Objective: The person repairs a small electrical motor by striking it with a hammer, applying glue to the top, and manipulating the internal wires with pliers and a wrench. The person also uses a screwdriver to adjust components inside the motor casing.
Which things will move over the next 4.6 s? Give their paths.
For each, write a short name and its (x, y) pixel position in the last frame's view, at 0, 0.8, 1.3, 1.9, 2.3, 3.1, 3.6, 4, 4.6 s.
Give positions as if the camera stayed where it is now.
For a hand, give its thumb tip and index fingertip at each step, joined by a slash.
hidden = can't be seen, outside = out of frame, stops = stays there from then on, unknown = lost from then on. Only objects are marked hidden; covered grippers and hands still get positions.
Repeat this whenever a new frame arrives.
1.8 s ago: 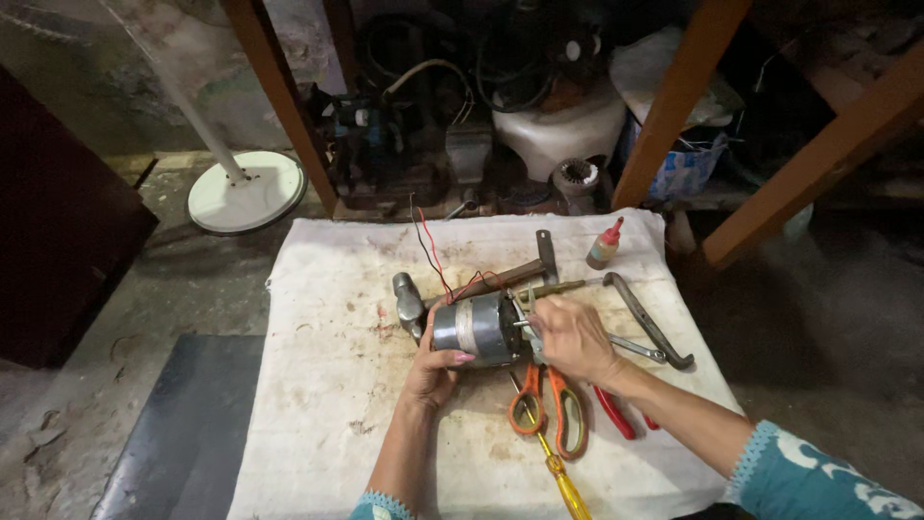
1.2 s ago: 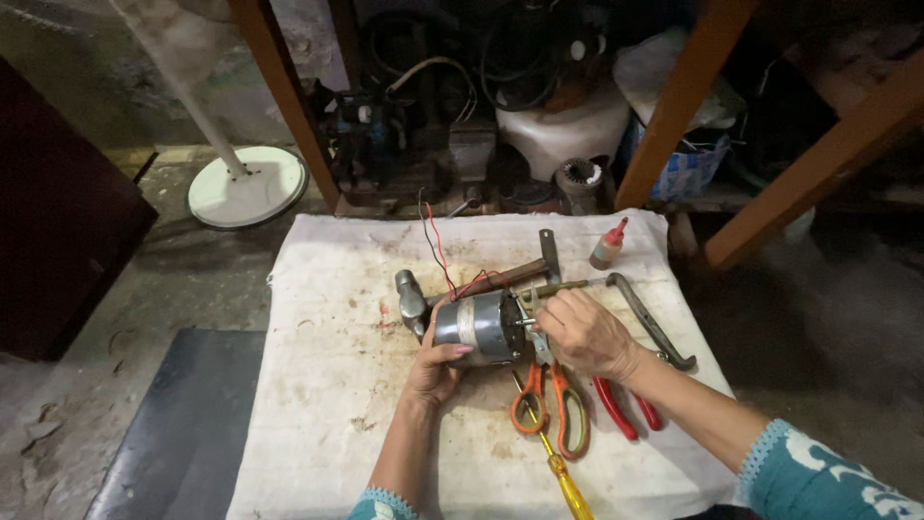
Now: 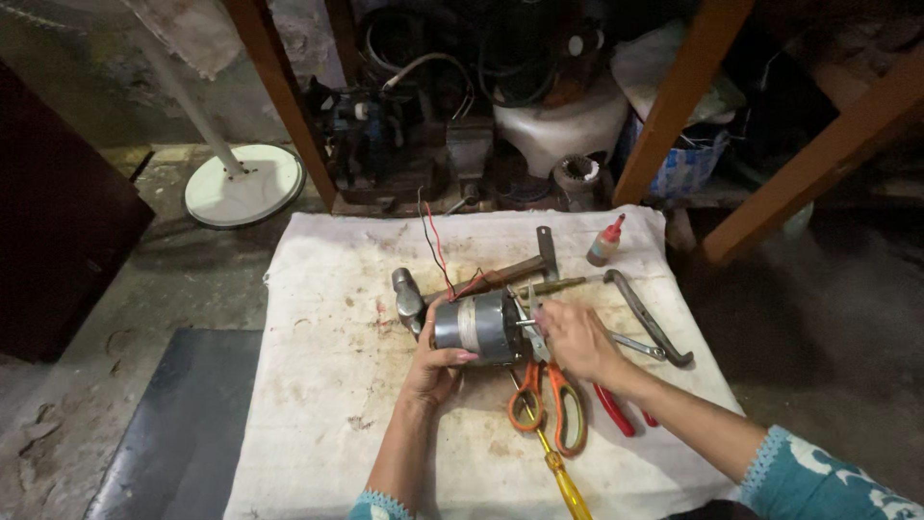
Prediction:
small grey cylindrical electric motor: (476, 328) (490, 328) (491, 323) (489, 320) (489, 314) stops
left hand: (463, 360)/(452, 295) (508, 376)/(470, 306) (505, 366)/(465, 291) (506, 359)/(458, 286) (503, 351)/(453, 278) (505, 344)/(464, 284) stops
right hand: (538, 315)/(551, 323) (537, 318)/(535, 312) (540, 315)/(540, 311) (533, 305)/(543, 321) (552, 313)/(547, 310) (539, 314)/(537, 306) (528, 302)/(541, 320) stops

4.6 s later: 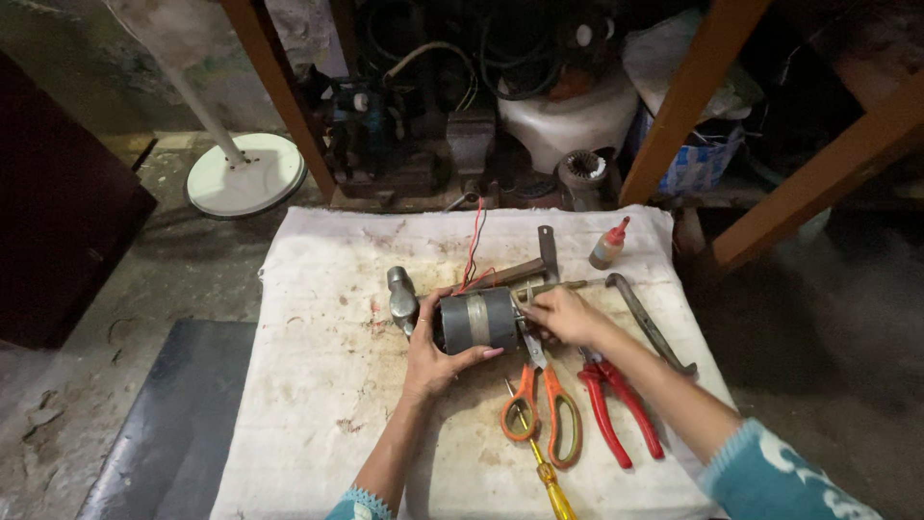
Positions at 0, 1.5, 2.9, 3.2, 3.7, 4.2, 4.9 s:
silver ring wrench: hidden (591, 335) (573, 298) (570, 287) (568, 293) (555, 333) (529, 348)
left hand: (495, 355)/(452, 289) (438, 325)/(462, 299) (437, 303)/(480, 293) (439, 302)/(479, 293) (439, 303)/(476, 293) (435, 308)/(470, 293) (440, 308)/(479, 296)
right hand: (526, 309)/(537, 324) (602, 340)/(598, 327) (567, 302)/(578, 305) (568, 292)/(578, 293) (559, 296)/(578, 301) (546, 323)/(564, 343) (528, 348)/(545, 357)

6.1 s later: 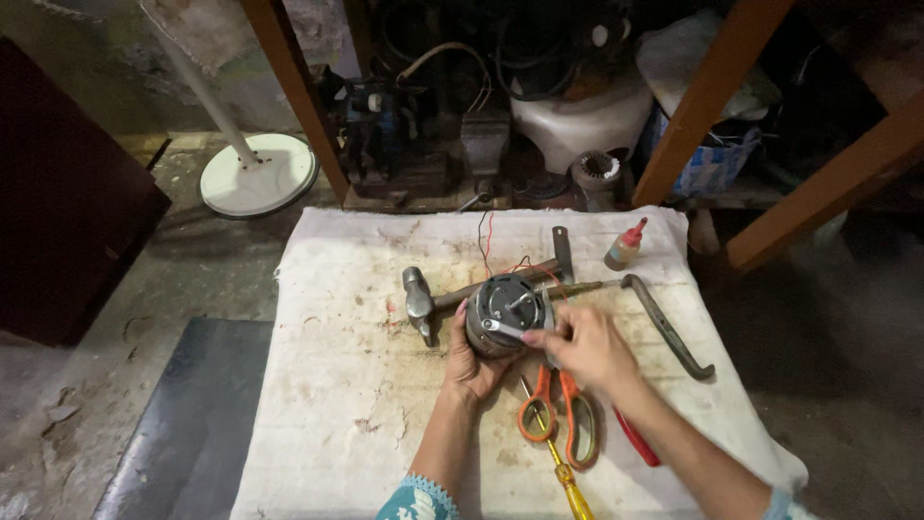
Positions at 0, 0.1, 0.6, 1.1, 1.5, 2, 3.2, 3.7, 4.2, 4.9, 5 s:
silver ring wrench: (537, 339) (537, 353) (509, 428) (563, 432) (633, 316) hidden (635, 415) stops
left hand: (458, 308)/(486, 294) (459, 307)/(492, 295) (459, 312)/(482, 296) (471, 311)/(492, 295) (455, 309)/(484, 296) (465, 306)/(491, 294) (471, 309)/(493, 295) (473, 309)/(491, 295) (480, 308)/(507, 301) (467, 304)/(505, 295) (467, 304)/(500, 291)
right hand: (527, 339)/(568, 346) (524, 346)/(560, 365) (500, 369)/(493, 405) (545, 386)/(550, 417) (630, 322)/(625, 343) (539, 315)/(524, 292) (554, 321)/(542, 305) (527, 296)/(549, 302) (554, 324)/(567, 322) (549, 313)/(549, 305) (544, 312)/(549, 309)

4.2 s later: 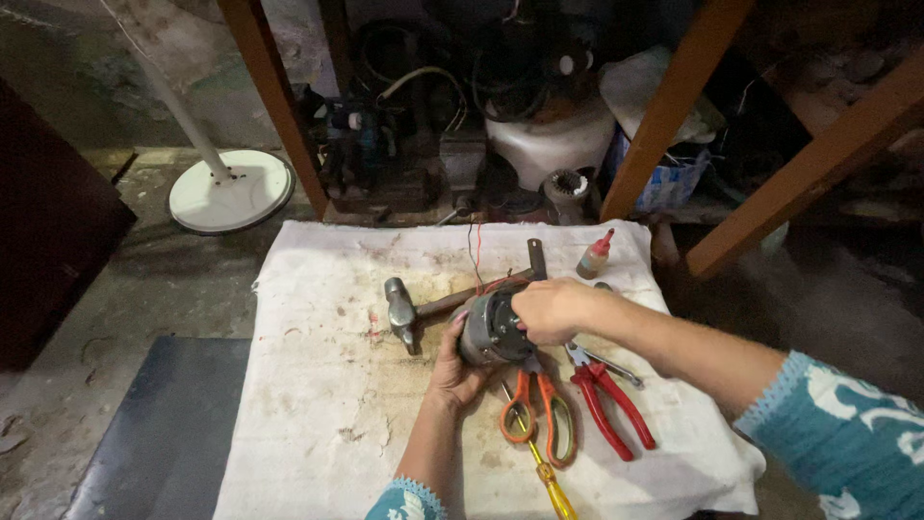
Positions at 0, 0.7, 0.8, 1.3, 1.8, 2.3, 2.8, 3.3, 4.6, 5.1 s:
small grey cylindrical electric motor: (494, 329) (482, 328) (482, 328) (488, 329) (469, 321) (470, 320) (472, 329) (474, 329) (477, 335) (480, 336)
red-handled pliers: (603, 396) (603, 396) (603, 396) (603, 396) (589, 387) (579, 365) (532, 320) (530, 338) (527, 366) (539, 317)
left hand: (459, 317)/(484, 311) (446, 313)/(482, 304) (446, 313)/(477, 301) (454, 319)/(475, 300) (424, 310)/(485, 302) (427, 304)/(488, 307) (434, 309)/(482, 307) (434, 306)/(482, 307) (437, 316)/(472, 307) (441, 312)/(483, 309)
right hand: (529, 329)/(541, 327) (523, 319)/(524, 311) (519, 318)/(524, 315) (522, 322)/(527, 322) (578, 416)/(602, 359) (588, 414)/(599, 339) (560, 346)/(532, 300) (539, 362)/(536, 328) (543, 399)/(535, 353) (562, 355)/(553, 298)

